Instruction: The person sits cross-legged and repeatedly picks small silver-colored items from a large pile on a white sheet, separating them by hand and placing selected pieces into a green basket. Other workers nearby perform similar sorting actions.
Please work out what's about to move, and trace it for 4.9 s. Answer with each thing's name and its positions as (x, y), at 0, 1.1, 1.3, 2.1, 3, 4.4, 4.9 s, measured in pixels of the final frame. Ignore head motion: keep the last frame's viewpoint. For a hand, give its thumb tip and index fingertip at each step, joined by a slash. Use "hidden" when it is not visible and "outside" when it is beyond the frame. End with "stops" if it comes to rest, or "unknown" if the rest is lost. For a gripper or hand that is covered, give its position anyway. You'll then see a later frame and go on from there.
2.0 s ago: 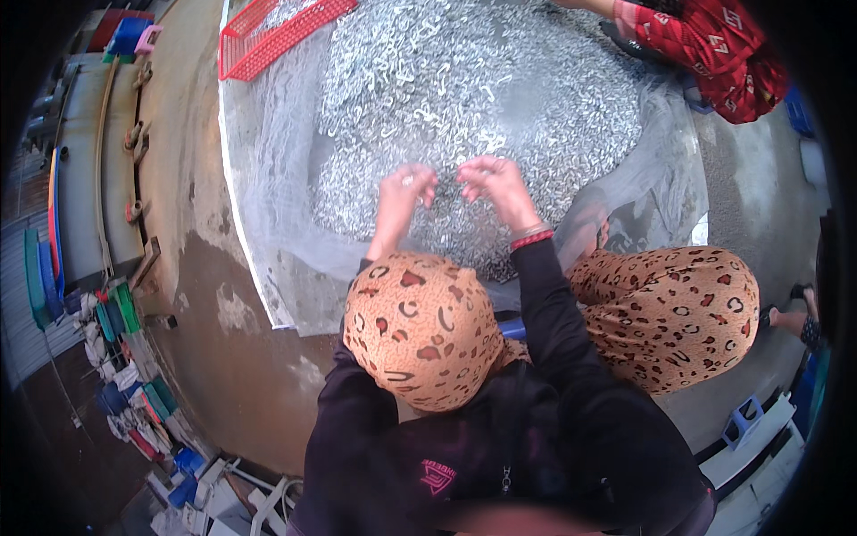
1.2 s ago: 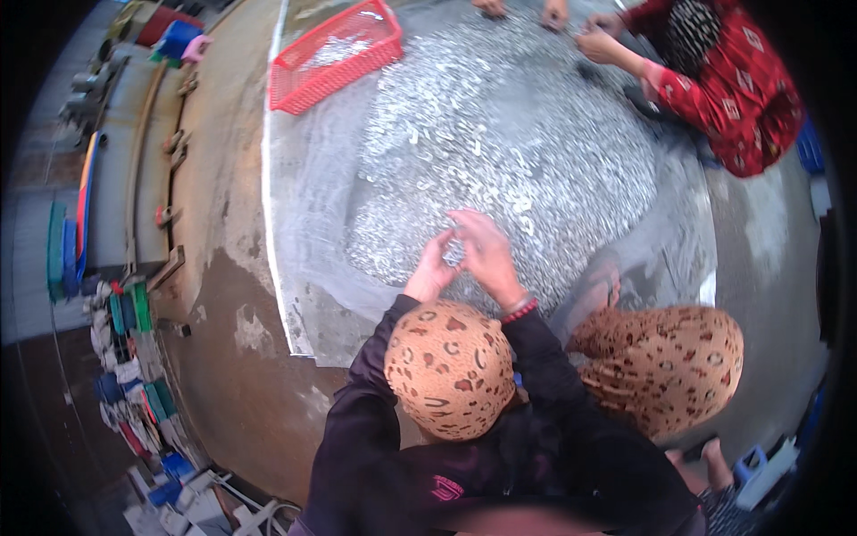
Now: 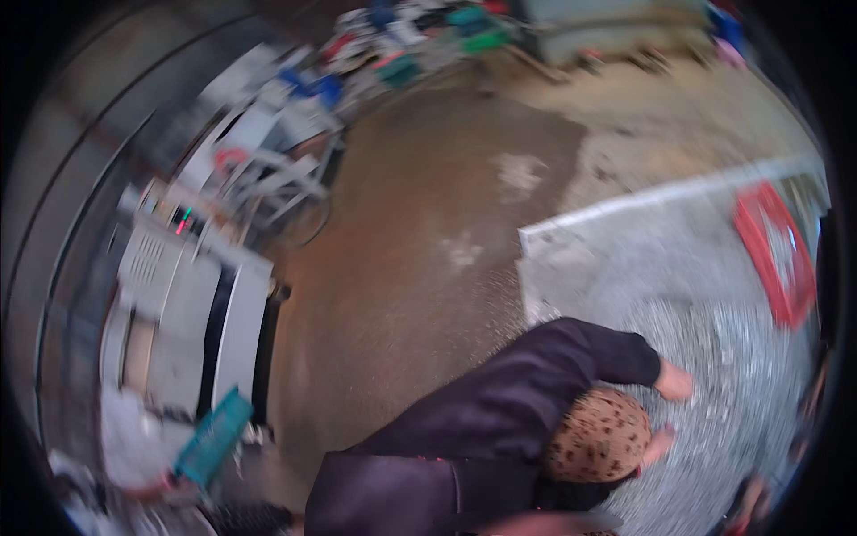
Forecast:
left hand: (670, 399)/(672, 392) (675, 410)/(683, 408) (678, 391)/(681, 387) (649, 410)/(649, 401) (637, 409)/(631, 404) (648, 429)/(650, 422) (648, 433)/(649, 424)
right hand: (664, 429)/(668, 422) (688, 427)/(689, 420) (691, 407)/(684, 396) (659, 482)/(660, 474) (651, 446)/(656, 447) (661, 437)/(657, 430) (664, 437)/(662, 433)

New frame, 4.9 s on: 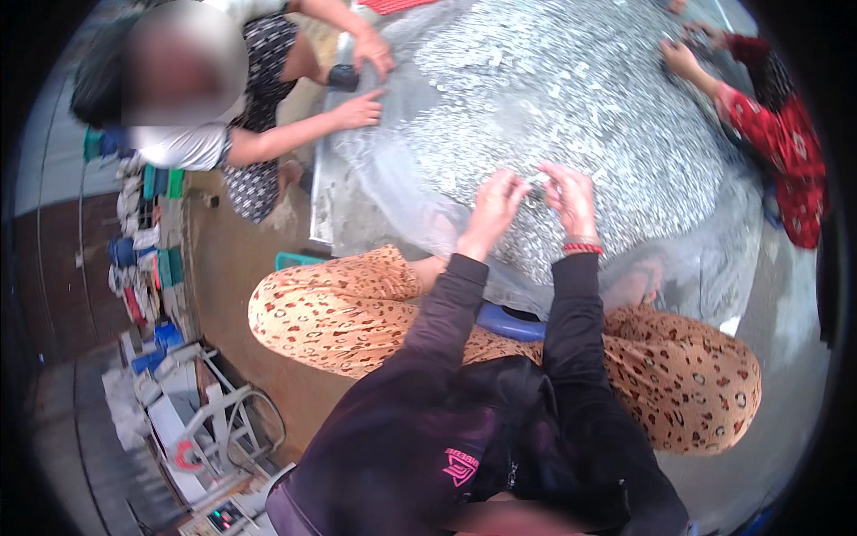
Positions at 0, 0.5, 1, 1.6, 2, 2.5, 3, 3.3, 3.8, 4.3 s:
handful of small silver fish: (533, 180) (523, 175) (522, 178) (521, 182) (512, 183) (517, 184) (522, 185) (536, 187) (528, 192) (503, 185)
left hand: (527, 189)/(517, 184) (520, 183)/(509, 187) (518, 198)/(504, 202) (516, 188)/(504, 191) (509, 191)/(498, 195) (532, 193)/(522, 195) (516, 195)/(507, 199) (527, 198)/(518, 200) (525, 204)/(512, 206) (519, 193)/(508, 197)
right hand: (546, 167)/(540, 168) (534, 157)/(531, 164) (516, 159)/(519, 162) (531, 162)/(525, 169) (522, 159)/(515, 169) (555, 159)/(547, 163) (528, 161)/(524, 172) (547, 167)/(541, 174) (530, 168)/(527, 182) (515, 171)/(507, 174)

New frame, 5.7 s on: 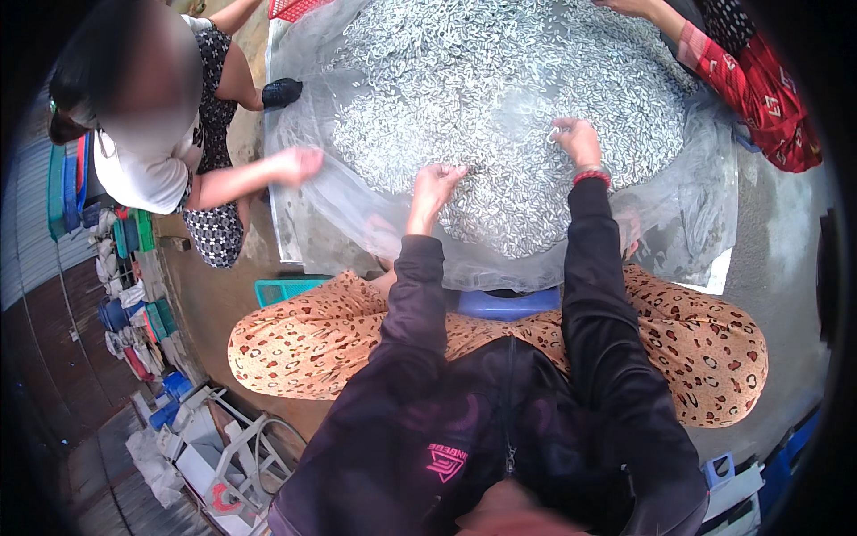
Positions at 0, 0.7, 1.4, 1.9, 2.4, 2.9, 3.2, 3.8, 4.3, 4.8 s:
handful of small silver fish: (554, 134) hidden hidden (562, 121) hidden hidden hidden (575, 137) (533, 116) (539, 130)
left hand: (464, 167)/(457, 177) (491, 150)/(483, 148) (495, 153)/(489, 153) (417, 173)/(411, 175) (443, 157)/(433, 160) (466, 144)/(461, 149) (448, 150)/(450, 154) (488, 110)/(480, 121) (481, 116)/(471, 126) (479, 125)/(477, 124)
right hand: (554, 129)/(557, 121) (557, 114)/(550, 112) (513, 141)/(518, 137) (558, 112)/(551, 93) (494, 157)/(497, 151) (530, 128)/(525, 125) (533, 146)/(540, 135) (584, 116)/(570, 115) (517, 121)/(528, 113) (529, 117)/(522, 115)

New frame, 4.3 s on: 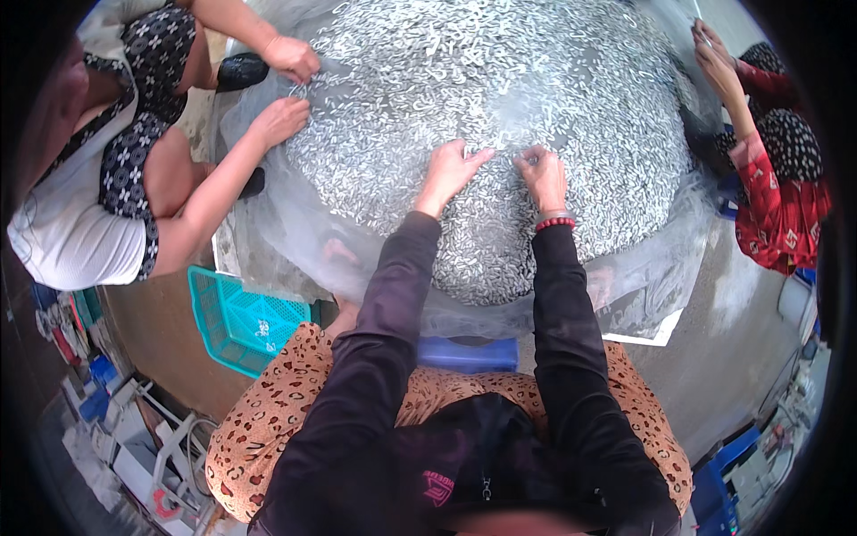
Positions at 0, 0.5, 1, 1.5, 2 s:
handful of small silver fish: (534, 159) (545, 184) (559, 183) (574, 182) (523, 174)
left hand: (483, 150)/(468, 158) (479, 160)/(474, 156) (436, 140)/(448, 141) (486, 147)/(480, 143) (484, 143)/(480, 139)
right hand: (516, 161)/(528, 154) (539, 169)/(531, 163) (507, 135)/(501, 137) (576, 164)/(570, 159) (519, 174)/(523, 165)

